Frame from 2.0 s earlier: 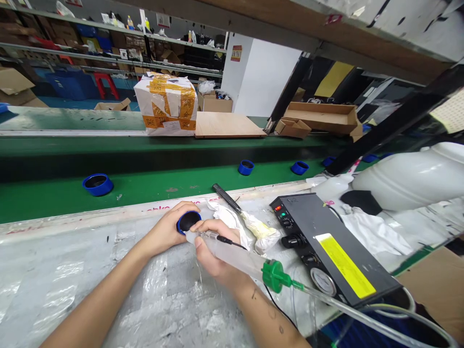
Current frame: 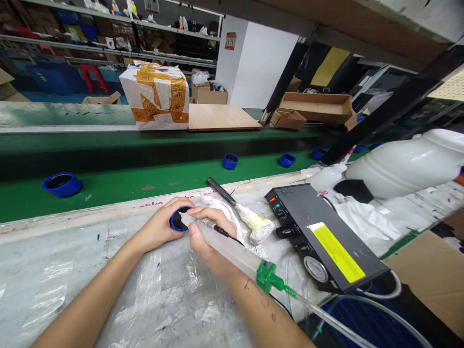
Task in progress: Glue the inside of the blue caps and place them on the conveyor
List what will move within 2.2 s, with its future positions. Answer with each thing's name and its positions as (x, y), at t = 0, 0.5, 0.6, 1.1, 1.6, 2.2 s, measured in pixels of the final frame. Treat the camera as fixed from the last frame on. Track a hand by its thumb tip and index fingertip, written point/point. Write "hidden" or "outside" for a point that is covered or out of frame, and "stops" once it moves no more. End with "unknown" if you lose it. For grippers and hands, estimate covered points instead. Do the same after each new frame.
clear glue syringe with green adapter: (232, 251) (235, 248) (237, 247) (241, 243) (243, 242) (238, 245)
right hand: (190, 226)/(194, 217) (196, 222)/(198, 214) (197, 221)/(199, 212) (203, 216)/(204, 211) stops

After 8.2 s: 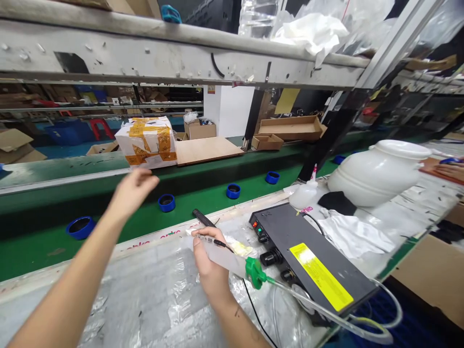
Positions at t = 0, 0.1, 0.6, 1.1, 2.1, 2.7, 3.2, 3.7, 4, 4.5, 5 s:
clear glue syringe with green adapter: (226, 259) (229, 257) (231, 256) (214, 265) (213, 267) (214, 267) (211, 267) (214, 266) (212, 266) (212, 267) (209, 270)
blue cap with black inside: (167, 202) (167, 202) (161, 252) (158, 257) stops
left hand: (167, 190)/(156, 182) (174, 200)/(161, 188) (175, 260)/(172, 238) (176, 268)/(177, 245) (174, 266)/(176, 246) (174, 264)/(175, 245) (173, 262)/(174, 244) (172, 263)/(174, 245) (172, 263)/(175, 245) (173, 264)/(175, 246) (172, 265)/(175, 249)
right hand: (197, 238)/(196, 235) (199, 235)/(198, 234) (199, 239)/(199, 235) (184, 251)/(184, 244) (185, 251)/(185, 246) (186, 252)/(185, 247) (183, 253)/(183, 248) (185, 254)/(185, 251) (183, 256)/(183, 252) (182, 260)/(182, 256) (179, 264)/(177, 261)

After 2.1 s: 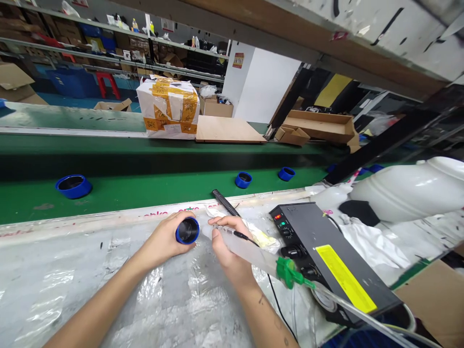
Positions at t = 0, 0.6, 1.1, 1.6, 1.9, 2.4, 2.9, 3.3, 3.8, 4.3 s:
clear glue syringe with green adapter: (248, 251) (248, 251) (246, 251) (248, 251) (248, 251) (247, 251) (244, 254) (243, 255) (241, 260) (238, 266)
right hand: (214, 230)/(216, 225) (214, 231)/(215, 226) (213, 232)/(214, 226) (214, 233)/(215, 229) (213, 234)/(214, 231) (211, 238)/(212, 234) (208, 242)/(208, 238) (207, 243)/(206, 239) (202, 247)/(203, 241) (199, 251)/(198, 246)

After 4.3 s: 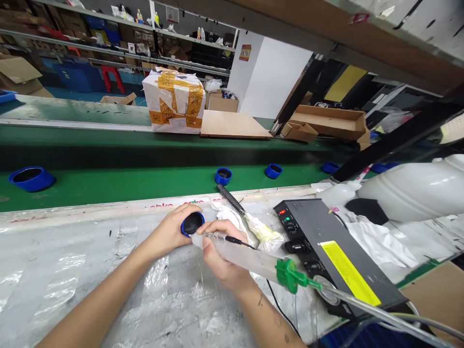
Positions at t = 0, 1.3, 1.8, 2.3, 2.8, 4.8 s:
clear glue syringe with green adapter: (243, 256) (241, 260) (242, 258) (244, 256) (246, 257) (245, 188)
right hand: (204, 240)/(204, 235) (203, 238)/(205, 232) (204, 234)/(207, 225) (208, 230)/(211, 223) (211, 227)/(214, 220) (243, 176)/(234, 172)

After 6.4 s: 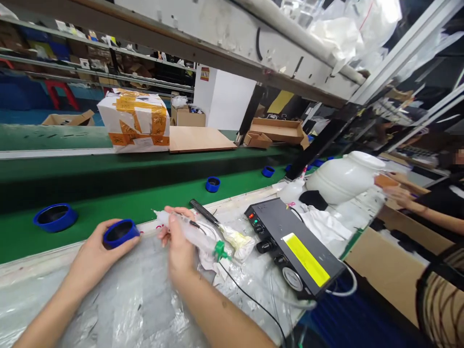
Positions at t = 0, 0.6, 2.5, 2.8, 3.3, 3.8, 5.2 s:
clear glue syringe with green adapter: (190, 232) (259, 212) hidden (249, 222) (216, 215) (196, 239) (193, 239)
blue cap with black inside: (120, 234) (134, 247) (134, 247) (134, 247) (130, 245) (135, 249) (135, 250)
crumpled white cloth: (204, 246) (208, 237) hidden hidden (231, 214) stops
left hand: (139, 235)/(125, 223) (211, 263)/(217, 255) unknown
right hand: (174, 212)/(175, 210) (248, 190)/(246, 188) unknown

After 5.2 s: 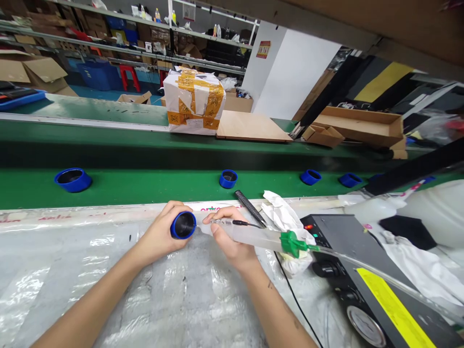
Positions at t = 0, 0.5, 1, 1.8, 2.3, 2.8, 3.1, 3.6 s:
clear glue syringe with green adapter: (246, 235) (244, 233) (240, 236) (238, 241) (236, 244) (241, 243) (242, 242) (246, 238)
right hand: (212, 224)/(211, 221) (209, 227)/(211, 224) (205, 231)/(205, 228) (197, 235)/(200, 230) (196, 234)/(199, 228) (199, 229)/(203, 222) (201, 227)/(207, 221) (208, 222)/(215, 217)

